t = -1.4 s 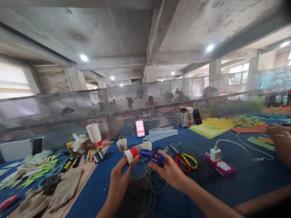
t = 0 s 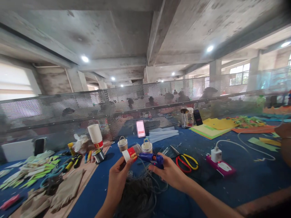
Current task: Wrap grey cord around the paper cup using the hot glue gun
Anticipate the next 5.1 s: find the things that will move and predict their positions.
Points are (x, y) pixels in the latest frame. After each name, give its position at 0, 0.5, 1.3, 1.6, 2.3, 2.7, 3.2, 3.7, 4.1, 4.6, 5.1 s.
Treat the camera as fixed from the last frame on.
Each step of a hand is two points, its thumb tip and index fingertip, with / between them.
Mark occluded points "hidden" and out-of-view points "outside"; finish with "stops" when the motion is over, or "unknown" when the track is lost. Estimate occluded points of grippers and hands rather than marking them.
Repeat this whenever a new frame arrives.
red and white paper cup partly wrapped in cord: (131, 153) (131, 157) (132, 158) (135, 159) (136, 158) (136, 159) (135, 159) (134, 158) (138, 161) (139, 162) (143, 167)
blue hot glue gun: (153, 159) (149, 166) (150, 164) (154, 160) (182, 160) (184, 160) stops
left hand: (124, 160)/(125, 154) (122, 158)/(123, 155) (120, 158)/(122, 156) (121, 158)/(122, 157) (119, 159)/(121, 155) (121, 158)/(123, 155) (121, 159)/(122, 155) (122, 159)/(124, 155) (128, 162)/(131, 159) (131, 164)/(132, 160) (134, 170)/(136, 166)
right hand: (142, 168)/(146, 166) (141, 175)/(144, 173) (146, 172)/(143, 162) (159, 168)/(149, 153) (180, 164)/(178, 157) (147, 162)/(143, 156) (154, 156)/(155, 161) (137, 165)/(137, 165) (142, 160)/(141, 158) stops

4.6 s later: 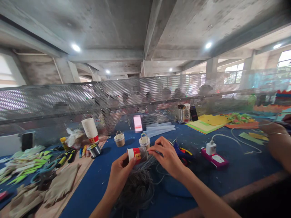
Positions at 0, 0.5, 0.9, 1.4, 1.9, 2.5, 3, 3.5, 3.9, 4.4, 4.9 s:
red and white paper cup partly wrapped in cord: (137, 156) (142, 160) (143, 161) (143, 163) (143, 165) (144, 165) (143, 167) (140, 155) (138, 158) (140, 163) (140, 162)
left hand: (130, 158)/(130, 154) (133, 163)/(134, 159) (133, 165)/(135, 161) (133, 167)/(135, 161) (133, 169)/(136, 163) (133, 171)/(136, 165) (133, 171)/(136, 166) (130, 162)/(132, 155) (125, 157)/(129, 154) (126, 158)/(131, 158) (126, 157)/(131, 156)
right hand: (142, 153)/(140, 152) (141, 152)/(139, 152) (141, 151)/(140, 152) (141, 152)/(140, 153) (141, 153)/(141, 154) (141, 154)/(141, 157) (140, 157)/(140, 158) (142, 151)/(138, 151) (137, 165)/(136, 148) (140, 156)/(135, 153) (141, 158)/(136, 151)

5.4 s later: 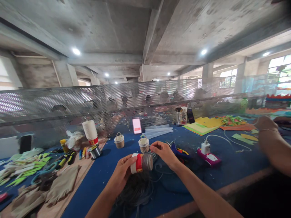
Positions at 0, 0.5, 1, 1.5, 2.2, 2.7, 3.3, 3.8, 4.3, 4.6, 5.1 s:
red and white paper cup partly wrapped in cord: (141, 163) (135, 154) (134, 153) (136, 154) (135, 149) (137, 147) (135, 149) (132, 146) stops
blue hot glue gun: (178, 152) (178, 152) (177, 154) (177, 154) (179, 153) (176, 154) (164, 137) (149, 148) (147, 150) stops
left hand: (130, 158)/(133, 159) (123, 153)/(125, 152) (121, 152)/(123, 151) (123, 153)/(125, 153) (124, 150)/(126, 146) (127, 149)/(128, 145) (124, 149)/(126, 147) (123, 147)/(124, 145) stops
right hand: (142, 148)/(142, 150) (144, 158)/(144, 162) (172, 153)/(172, 149) (173, 158)/(171, 152) (150, 156)/(148, 152) (171, 157)/(171, 152) (153, 143)/(151, 142) (140, 156)/(142, 160) (139, 158)/(142, 160) (139, 159)/(144, 161) (140, 159)/(146, 161)

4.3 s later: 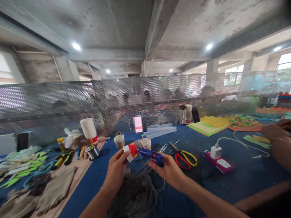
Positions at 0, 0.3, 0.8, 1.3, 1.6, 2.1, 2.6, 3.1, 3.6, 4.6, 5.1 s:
blue hot glue gun: (152, 156) (152, 157) (153, 157) (153, 158) (153, 158) (153, 158) (154, 158) (154, 157) (159, 146) (164, 146) (167, 145)
right hand: (142, 164)/(145, 166) (142, 164)/(148, 167) (143, 164)/(149, 167) (143, 165)/(149, 167) (143, 165)/(148, 167) (143, 165)/(148, 167) (143, 165)/(148, 168) (143, 165)/(145, 166) (151, 155)/(146, 159) (151, 160)/(146, 154) (153, 156)/(148, 150)

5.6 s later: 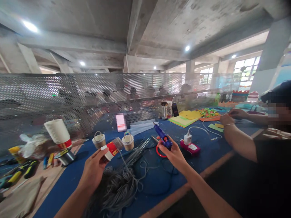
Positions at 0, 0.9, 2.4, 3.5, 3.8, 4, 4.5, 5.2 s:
blue hot glue gun: (164, 137) (157, 161) (169, 143) (134, 155) stops
right hand: (151, 145)/(150, 140) (152, 167)/(149, 159) (154, 150)/(149, 149) (121, 165)/(125, 165) (121, 165)/(125, 166) (121, 165)/(124, 165) (121, 165)/(127, 167) (121, 166)/(126, 167)

